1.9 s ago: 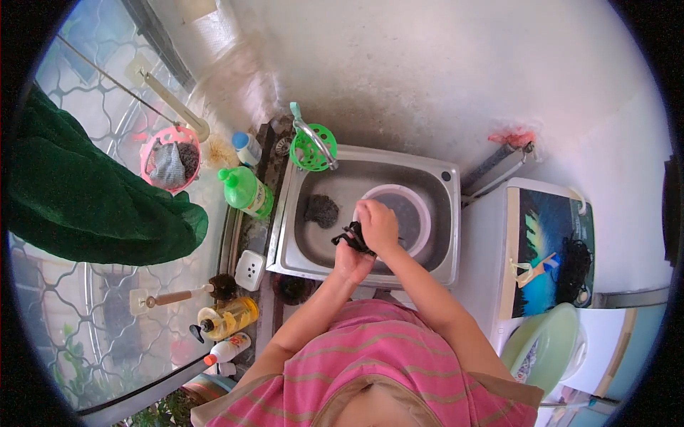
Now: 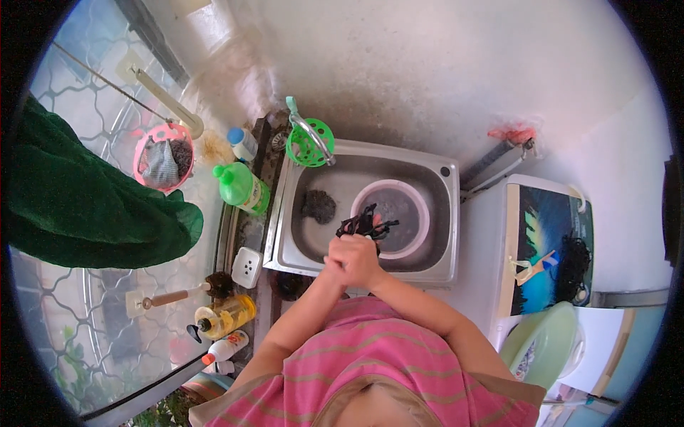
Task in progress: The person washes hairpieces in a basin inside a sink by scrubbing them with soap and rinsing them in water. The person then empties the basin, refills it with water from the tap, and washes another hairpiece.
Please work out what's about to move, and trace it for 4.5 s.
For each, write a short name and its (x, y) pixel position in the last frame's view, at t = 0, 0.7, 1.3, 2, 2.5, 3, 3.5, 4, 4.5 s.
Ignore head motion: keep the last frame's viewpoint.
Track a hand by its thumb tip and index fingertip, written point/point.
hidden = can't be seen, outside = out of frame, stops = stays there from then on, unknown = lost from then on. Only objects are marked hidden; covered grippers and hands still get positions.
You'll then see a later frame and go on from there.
black stringy hairpiece bundle: (366, 224) (362, 250) (369, 243) (362, 229) (349, 228) (363, 251) (369, 252) (372, 252) (369, 247)
white soap bar: hidden hidden (401, 230) hidden hidden hidden (403, 234) (395, 234) (387, 235)
left hand: (330, 249)/(340, 245) (354, 227)/(371, 223) (354, 223)/(372, 220) (356, 229)/(369, 223) (353, 229)/(373, 223) (355, 233)/(371, 225) (359, 238)/(373, 228) (358, 239)/(373, 233) (363, 234)/(381, 228)
right hand: (336, 244)/(342, 248) (365, 219)/(370, 225) (412, 211)/(402, 221) (331, 257)/(341, 261) (355, 232)/(359, 236) (366, 216)/(369, 223) (364, 212)/(369, 221) (375, 203)/(375, 213) (385, 213)/(371, 217)

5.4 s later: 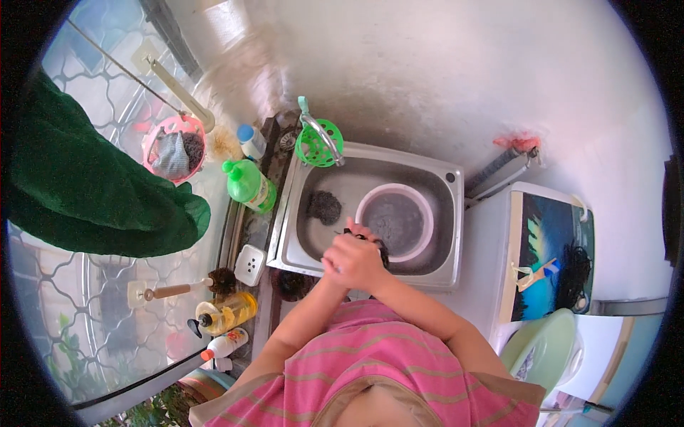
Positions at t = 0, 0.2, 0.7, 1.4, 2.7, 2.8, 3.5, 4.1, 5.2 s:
black stringy hairpiece bundle: (374, 244) (356, 256) (351, 255) (347, 253) (360, 258) (362, 257) (364, 225) (337, 223) hidden
white soap bar: hidden hidden hidden hidden hidden hidden (369, 237) (356, 238) (337, 231)
left hand: (345, 222)/(356, 234) (347, 219)/(360, 221) (351, 220)/(362, 219) (345, 227)/(359, 225) (359, 236)/(372, 234) (360, 236)/(374, 234) (352, 222)/(358, 215) (333, 208)/(342, 202) (330, 217)/(351, 205)
right hand: (335, 247)/(338, 246) (349, 223)/(352, 224) (346, 220)/(349, 224) (345, 219)/(345, 221) (364, 222)/(363, 227) (370, 219)/(367, 224) (352, 232)/(365, 222) (344, 236)/(348, 228) (334, 234)/(344, 208)

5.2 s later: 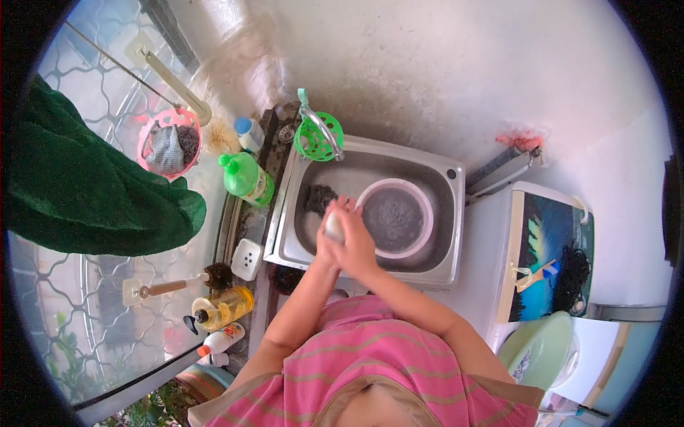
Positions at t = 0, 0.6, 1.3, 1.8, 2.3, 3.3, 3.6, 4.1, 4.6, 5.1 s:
black stringy hairpiece bundle: hidden (351, 236) (342, 225) (333, 221) (324, 228) (302, 273) (297, 283) (295, 243) (337, 219) (356, 225)
white soap bar: (335, 227) (358, 203) (321, 262) (325, 262) (321, 269) (258, 257) (254, 251) (245, 257) stops
left hand: (328, 212)/(349, 200) (338, 215)/(358, 212) (322, 218)/(341, 203) (314, 214)/(333, 204) (316, 231)/(328, 218) (304, 253)/(315, 254) (289, 264)/(297, 261) (286, 234)/(304, 227) (332, 211)/(344, 201) (342, 214)/(359, 205)
right hand: (332, 230)/(343, 204) (344, 210)/(354, 195) (324, 243)/(326, 224) (326, 256)/(323, 235) (328, 256)/(319, 242) (268, 260)/(270, 250) (259, 254)/(259, 239) (287, 243)/(288, 237) (335, 225)/(341, 232) (335, 233)/(341, 234)

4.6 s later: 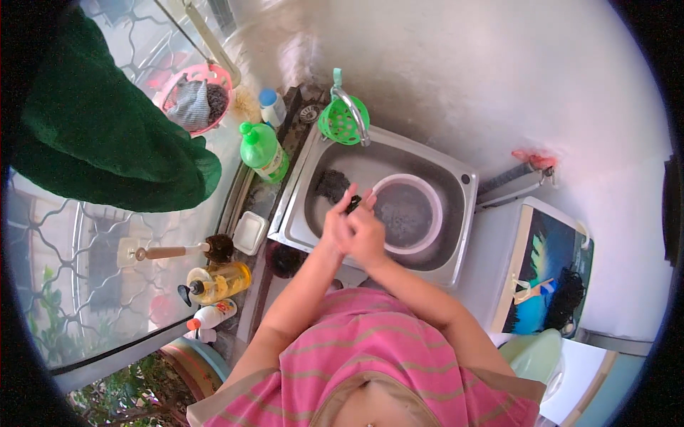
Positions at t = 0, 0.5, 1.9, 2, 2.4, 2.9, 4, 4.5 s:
black stringy hairpiece bundle: (354, 204) (372, 213) (369, 226) (367, 226) (360, 225) (353, 224) hidden (366, 234)
left hand: (349, 195)/(362, 187) (358, 200)/(375, 194) (355, 212)/(374, 208) (351, 210)/(370, 202) (352, 211)/(369, 207) (348, 199)/(361, 203) (342, 213)/(353, 212) (357, 212)/(369, 215)
right hand: (353, 209)/(357, 217) (351, 218)/(356, 220) (367, 195)/(375, 202) (352, 205)/(359, 212) (360, 192)/(368, 202) (357, 186)/(362, 200) (338, 210)/(349, 220) (365, 190)/(369, 203)

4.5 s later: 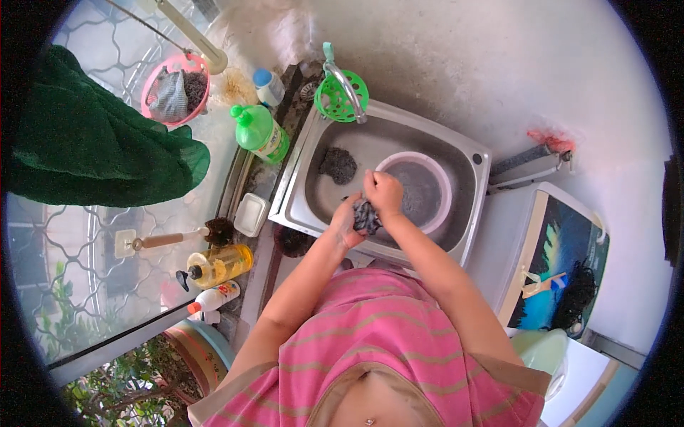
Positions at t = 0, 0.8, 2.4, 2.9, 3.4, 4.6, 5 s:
black stringy hairpiece bundle: (366, 217) (362, 201) (349, 218) (359, 217) (334, 236) (353, 198) (361, 208)
left hand: (357, 193)/(369, 197) (346, 183)/(354, 196) (340, 196)/(347, 198) (353, 190)/(365, 194) (347, 191)/(355, 198) (334, 198)/(352, 193) (349, 184)/(366, 187)
right hand: (365, 170)/(370, 184) (335, 204)/(347, 214) (343, 186)/(349, 199) (359, 177)/(362, 189) (346, 187)/(352, 198) (340, 190)/(347, 199) (362, 182)/(358, 188)

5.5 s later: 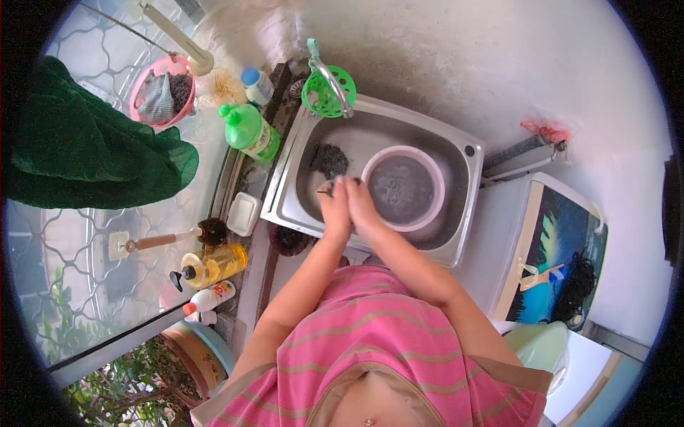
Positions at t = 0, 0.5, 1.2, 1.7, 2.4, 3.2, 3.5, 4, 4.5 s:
black stringy hairpiece bundle: (344, 188) (340, 189) (370, 205) (400, 217) (399, 201) (379, 204) (374, 191) (382, 209) (391, 194)
left hand: (333, 181)/(334, 183) (330, 184)/(355, 179) (353, 195)/(371, 193) (385, 197)/(400, 198) (385, 202)/(398, 199) (375, 189)/(383, 195) (375, 190)/(384, 193) (374, 187)/(381, 197) (383, 188)/(395, 190)
right hand: (341, 182)/(337, 185) (347, 188)/(351, 191) (381, 184)/(383, 189) (394, 194)/(399, 196) (392, 209)/(394, 217) (377, 211)/(383, 203) (381, 186)/(386, 190) (384, 203)/(393, 198) (398, 177)/(403, 185)

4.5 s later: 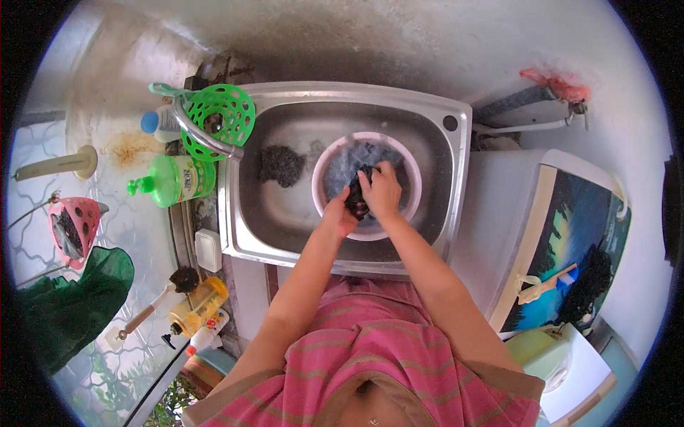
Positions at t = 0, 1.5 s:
black stringy hairpiece bundle: (360, 192) (342, 196)
left hand: (349, 185)/(365, 183) (329, 190)/(345, 189)
right hand: (364, 171)/(374, 177) (324, 213)/(331, 213)

